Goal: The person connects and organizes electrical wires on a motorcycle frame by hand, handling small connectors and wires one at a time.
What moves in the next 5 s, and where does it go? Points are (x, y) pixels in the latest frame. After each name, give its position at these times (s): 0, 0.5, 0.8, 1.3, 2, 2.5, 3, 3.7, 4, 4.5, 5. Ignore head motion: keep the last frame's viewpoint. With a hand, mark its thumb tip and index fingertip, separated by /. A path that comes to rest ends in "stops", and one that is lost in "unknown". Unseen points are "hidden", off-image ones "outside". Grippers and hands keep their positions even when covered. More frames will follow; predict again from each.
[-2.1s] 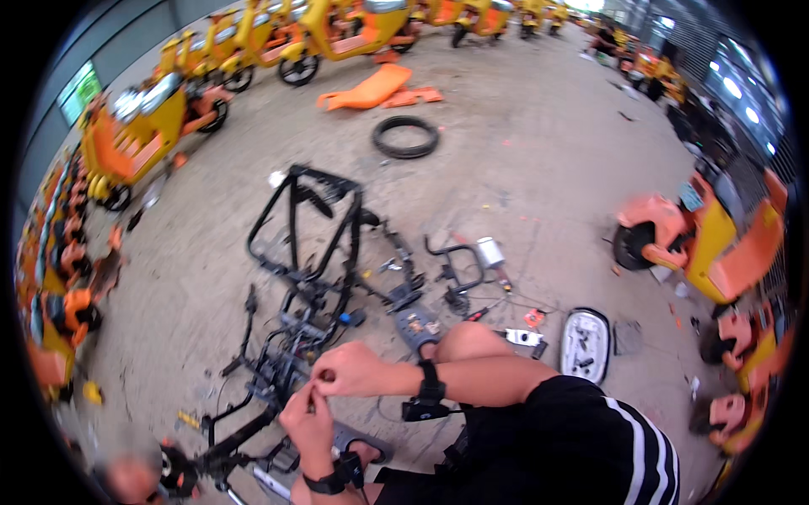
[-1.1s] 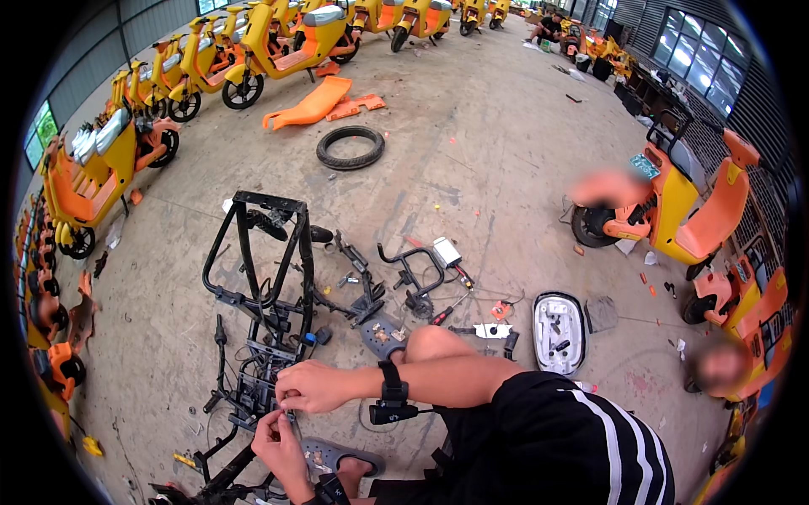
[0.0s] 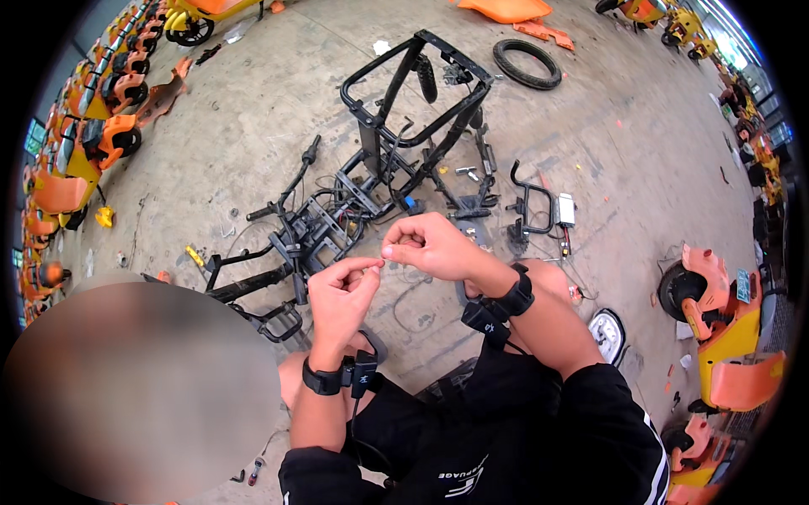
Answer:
short thin wire with black connector: (382, 263) (364, 252) (367, 237) (346, 259) (345, 256) (357, 251) (355, 252) (352, 254) (352, 256) (368, 249) (383, 249)
left hand: (374, 268)/(378, 262) (353, 249)/(359, 245) (355, 242)/(359, 240) (337, 251)/(343, 250) (333, 252)/(340, 251) (344, 248)/(351, 247) unknown
right hand: (385, 253)/(388, 254) (446, 202)/(441, 201) (469, 268)/(462, 270) (451, 315)/(454, 309) (448, 313)/(452, 307) (448, 313)/(452, 308) (449, 314)/(453, 310) (451, 316)/(455, 312) (449, 317)/(453, 314) (401, 239)/(398, 231) (390, 252)/(387, 238)

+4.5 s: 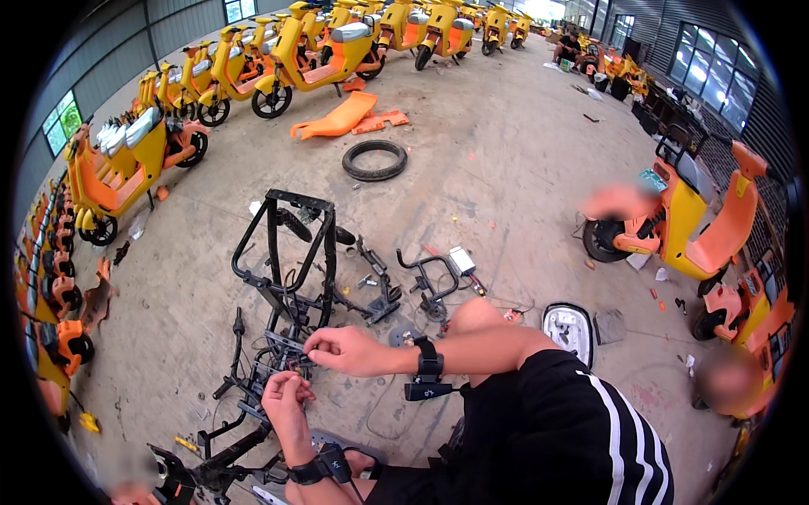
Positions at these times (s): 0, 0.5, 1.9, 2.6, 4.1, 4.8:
short thin wire with black connector: (300, 375) (308, 370) (299, 376) (316, 365) (316, 377) (325, 370)
left hand: (292, 375)/(294, 375) (308, 374)/(310, 369) (305, 376)/(310, 374) (315, 370)/(314, 362) (317, 382)/(313, 380) (324, 376)/(318, 371)
right hand: (314, 357)/(312, 353) (310, 369)/(304, 360) (310, 375)/(302, 366) (322, 366)/(322, 360) (324, 374)/(325, 370) (329, 376)/(329, 365)

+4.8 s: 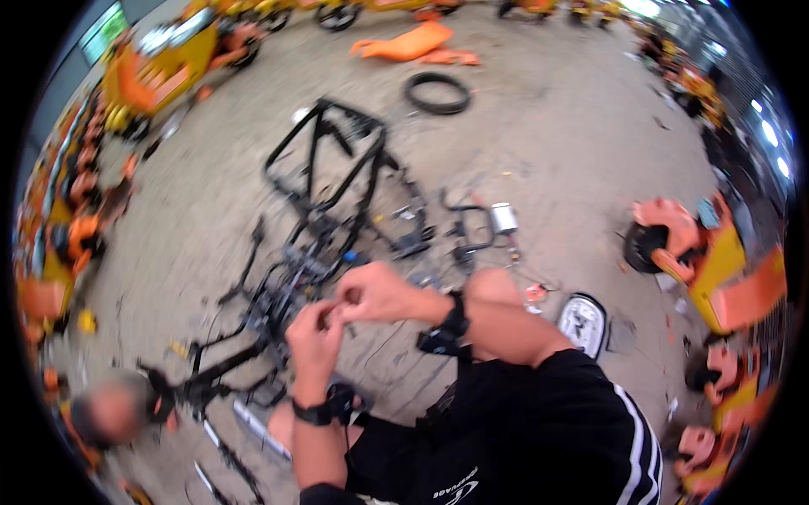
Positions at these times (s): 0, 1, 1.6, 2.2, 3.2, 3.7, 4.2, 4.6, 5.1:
short thin wire with black connector: (340, 306) (346, 322) (341, 320) (338, 310) (339, 310) (340, 313) (353, 316) (353, 323) (350, 334)
left hand: (337, 311)/(332, 305) (338, 314)/(334, 309) (342, 317)/(340, 314) (334, 309)/(335, 308) (327, 314)/(326, 308) (332, 312)/(331, 309) (348, 321)/(348, 316) (350, 325)/(351, 321) (344, 329)/(345, 324)
right hand: (343, 313)/(346, 301) (347, 313)/(349, 308) (346, 316)/(352, 311) (342, 300)/(343, 307) (346, 307)/(333, 285) (346, 315)/(333, 293) (357, 319)/(344, 293) stops

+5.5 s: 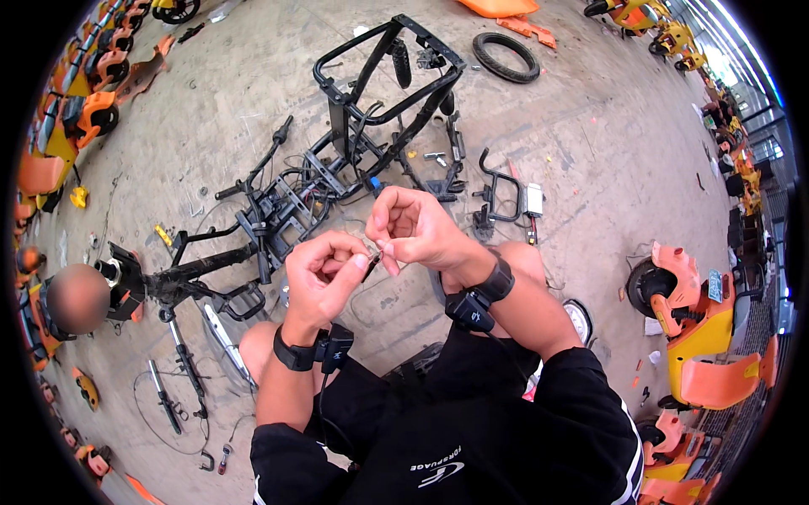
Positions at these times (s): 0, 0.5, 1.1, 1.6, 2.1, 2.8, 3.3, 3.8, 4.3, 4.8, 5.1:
short thin wire with black connector: (374, 260) (371, 250) (368, 246) (367, 242) (348, 250) (332, 235) (332, 236) (352, 236) (348, 227) (362, 218) (359, 220)
left hand: (364, 259)/(365, 250) (370, 255)/(369, 242) (365, 253)/(367, 246) (343, 238)/(346, 231) (331, 234)/(334, 229) (312, 226)/(313, 226) (320, 226)/(321, 225) (345, 241)/(345, 239) (325, 227)/(324, 232) (348, 240)/(350, 241) (347, 239)/(349, 241)
right hand: (382, 249)/(382, 225) (375, 255)/(375, 229) (375, 247)/(355, 217) (378, 233)/(357, 207) (376, 207)/(366, 192) (348, 241)/(346, 234) (349, 236)/(344, 231) (363, 241)/(362, 237) (385, 239)/(367, 226) (383, 187)/(377, 169) (373, 202)/(373, 176)

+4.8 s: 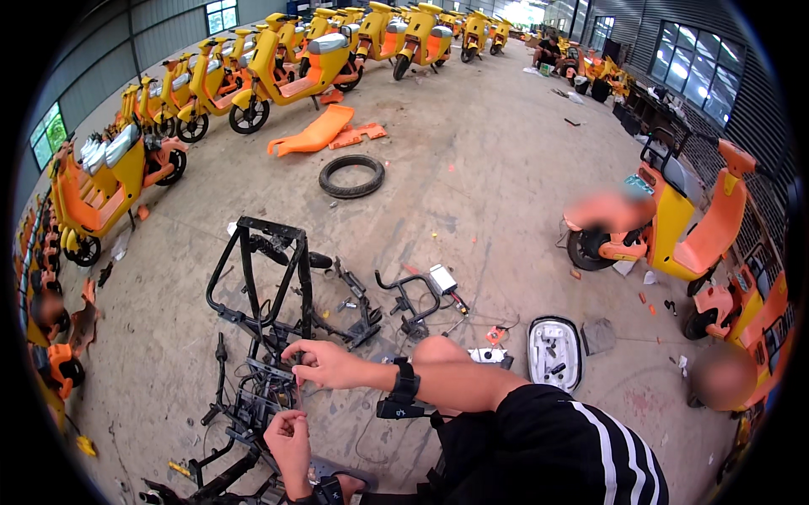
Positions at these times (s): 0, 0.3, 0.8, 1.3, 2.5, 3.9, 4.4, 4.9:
short thin wire with black connector: (298, 398) (298, 400) (287, 408) (288, 408) (300, 407) (303, 404) (310, 413) (318, 403)
left hand: (300, 417)/(303, 417) (298, 417)/(301, 418) (285, 410)/(290, 414) (290, 410)/(296, 407) (303, 413)/(305, 406) (308, 410)/(307, 401) (311, 419)/(312, 413) (308, 411)/(311, 409)
right hand: (296, 370)/(286, 359) (299, 382)/(287, 364) (295, 408)/(290, 401) (297, 407)/(290, 401) (308, 404)/(294, 399) (306, 402)/(293, 395) (313, 416)/(288, 398) (300, 344)/(280, 316)

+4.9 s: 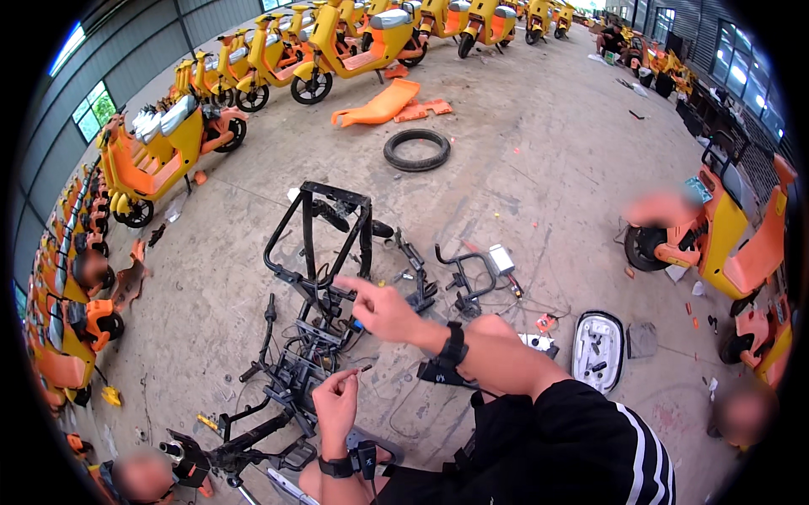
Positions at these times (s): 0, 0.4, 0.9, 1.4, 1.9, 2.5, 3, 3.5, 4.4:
short thin wire with black connector: (364, 369) (370, 360) (344, 363) (343, 361) (343, 362) (348, 366) (348, 369) (362, 372) (350, 365)
left hand: (353, 376)/(356, 374) (359, 367)/(359, 367) (338, 362)/(342, 367) (339, 363)/(345, 365) (342, 363)/(346, 361) (345, 369)/(348, 365) (348, 373)/(350, 371) (337, 370)/(339, 372) (350, 367)/(353, 364)
right hand: (357, 308)/(340, 278) (373, 275)/(363, 255) (352, 361)/(348, 355) (351, 365)/(347, 360) (350, 365)/(347, 358) (355, 371)/(349, 358) (353, 373)/(348, 361) (347, 369)/(345, 364) (354, 365)/(346, 358)

